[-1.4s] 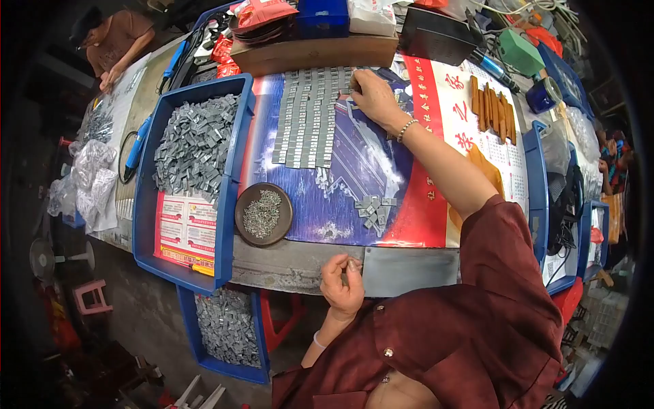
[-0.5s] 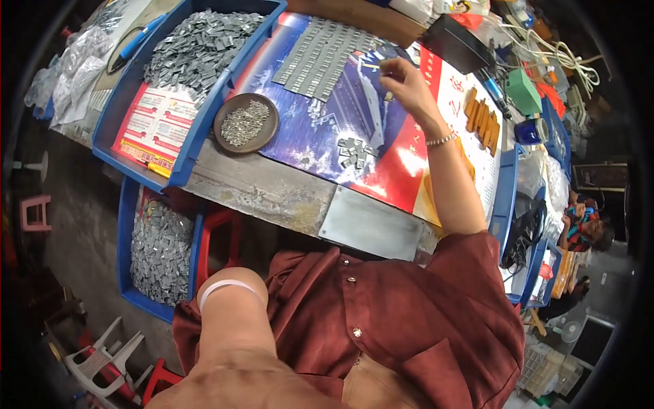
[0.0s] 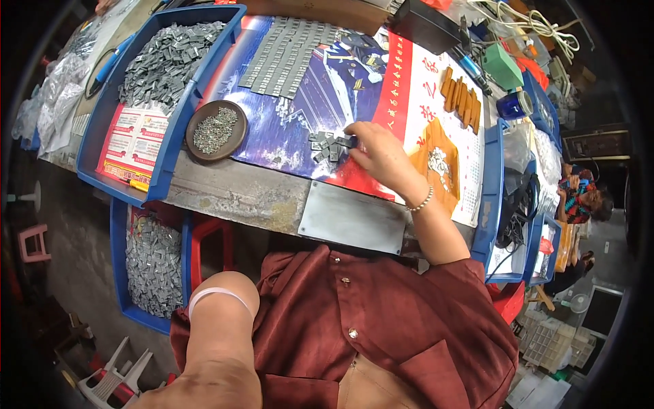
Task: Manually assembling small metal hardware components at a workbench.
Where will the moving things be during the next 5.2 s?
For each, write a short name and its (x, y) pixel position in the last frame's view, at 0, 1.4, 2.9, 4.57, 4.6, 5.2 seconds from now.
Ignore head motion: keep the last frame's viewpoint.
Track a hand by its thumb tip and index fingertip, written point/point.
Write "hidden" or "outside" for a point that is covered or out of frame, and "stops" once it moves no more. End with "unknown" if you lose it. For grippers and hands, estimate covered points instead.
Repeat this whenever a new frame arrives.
small gray rectangular housing: (348, 142) (374, 173) (389, 208) (375, 212) (375, 213) (388, 216)
right hand: (357, 149)/(352, 133) (373, 181)/(380, 166) (398, 200)/(403, 190) (444, 187)/(445, 178) (442, 187)/(443, 177) (437, 184)/(440, 177)

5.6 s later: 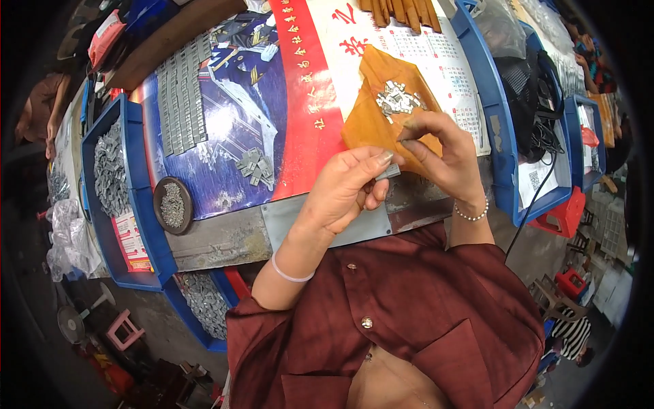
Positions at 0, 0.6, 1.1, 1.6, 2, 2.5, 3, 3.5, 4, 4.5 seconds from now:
small gray rectangular housing: (388, 171) (383, 177) (373, 182) (362, 180) (357, 180) (353, 182) (354, 188) (350, 186) (338, 187) (275, 204)
tiny silver metal clip: (400, 141) (405, 147) (374, 166) (372, 171) (360, 172) (354, 173) hidden hidden hidden hidden
left hand: (384, 154)/(397, 161) (379, 163)/(386, 163) (368, 175)/(373, 174) (352, 182)/(348, 158) (352, 188)/(341, 155) (348, 192)/(336, 157) (352, 193)/(341, 165) (349, 193)/(336, 162) (334, 192)/(322, 163) (282, 215)/(271, 184)
right hand: (410, 144)/(408, 124) (411, 146)/(409, 127) (382, 164)/(379, 148) (379, 168)/(381, 154) (370, 173)/(371, 155) (367, 174)/(364, 163) (359, 179)/(359, 164) (360, 182)/(357, 168) (351, 180)/(344, 161) (303, 201)/(281, 196)

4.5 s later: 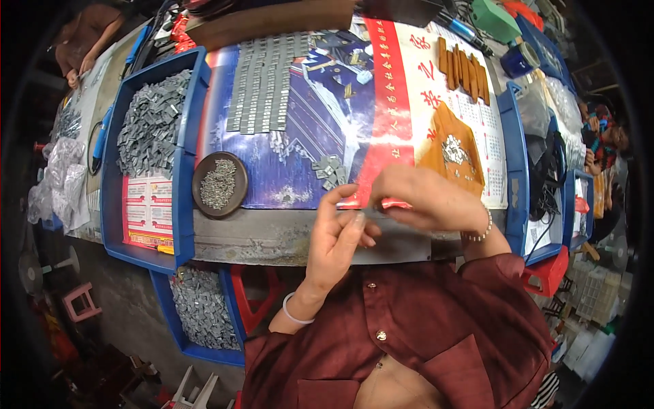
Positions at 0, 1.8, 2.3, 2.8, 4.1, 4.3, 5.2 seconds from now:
small gray rectangular housing: (356, 209) (341, 227) (326, 215) hidden (352, 159) stops
small gray rectangular housing: hidden hidden hidden hidden (384, 213) (392, 213) (402, 226)
left hand: (363, 220)/(353, 190) (319, 232)/(317, 225) (328, 218)/(327, 206) (342, 181)/(345, 168) (370, 206)/(372, 195) (379, 207)/(383, 202) (400, 222)/(402, 218)

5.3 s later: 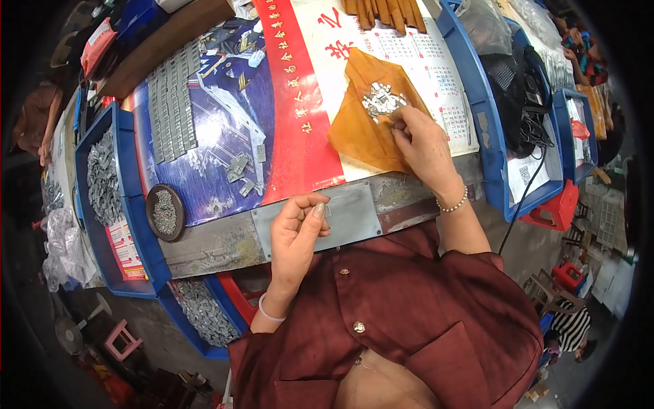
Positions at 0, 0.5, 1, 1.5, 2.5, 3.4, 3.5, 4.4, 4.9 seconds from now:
small gray rectangular housing: (325, 211) (327, 213) (332, 212) (335, 213) (341, 211) (358, 198) (361, 195) (376, 173) (376, 173)
left hand: (319, 208)/(325, 202) (321, 212)/(326, 204) (326, 212)/(331, 204) (330, 213)/(335, 205) (336, 209)/(342, 202) (354, 196)/(360, 189) (358, 192)/(364, 186) (377, 167)/(362, 147) (375, 167)/(362, 148)

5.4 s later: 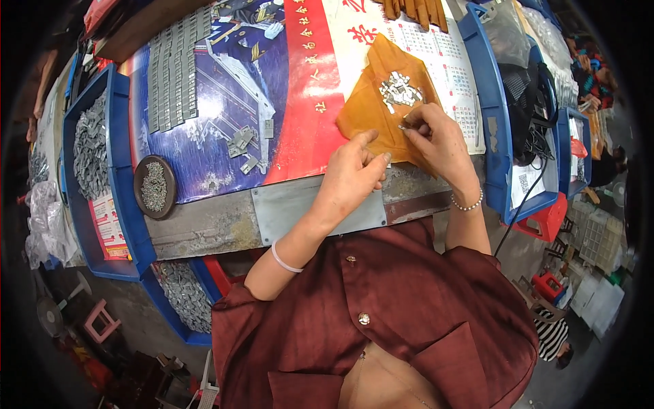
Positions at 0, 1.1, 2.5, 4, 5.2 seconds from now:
small gray rectangular housing: (387, 162) (388, 162) (352, 173) (335, 177) (333, 177)
left hand: (389, 155)/(374, 134) (387, 157)/(375, 137) (340, 176)/(338, 150) (336, 180)/(321, 157) (334, 187)/(316, 157)
right hand: (413, 131)/(417, 124) (406, 133)/(399, 120) (365, 168)/(376, 157) (343, 162)/(352, 146) (339, 172)/(341, 160)

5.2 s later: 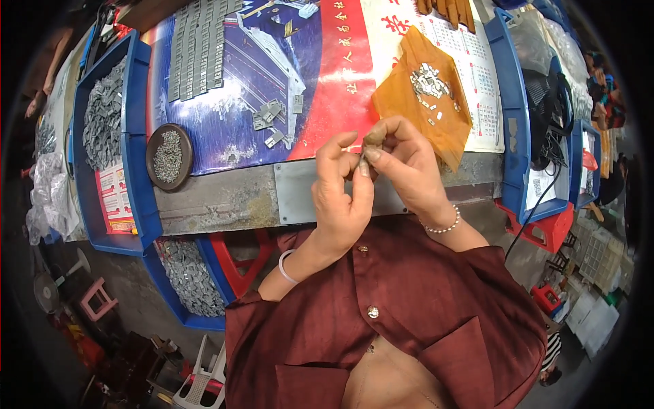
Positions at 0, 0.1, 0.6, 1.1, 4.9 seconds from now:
small gray rectangular housing: (364, 156) (364, 158) (358, 155) (355, 158) (290, 85)
right hand: (371, 151)/(374, 140) (373, 153)/(374, 139) (367, 153)/(368, 140) (364, 152)/(366, 141) (301, 102)/(292, 86)

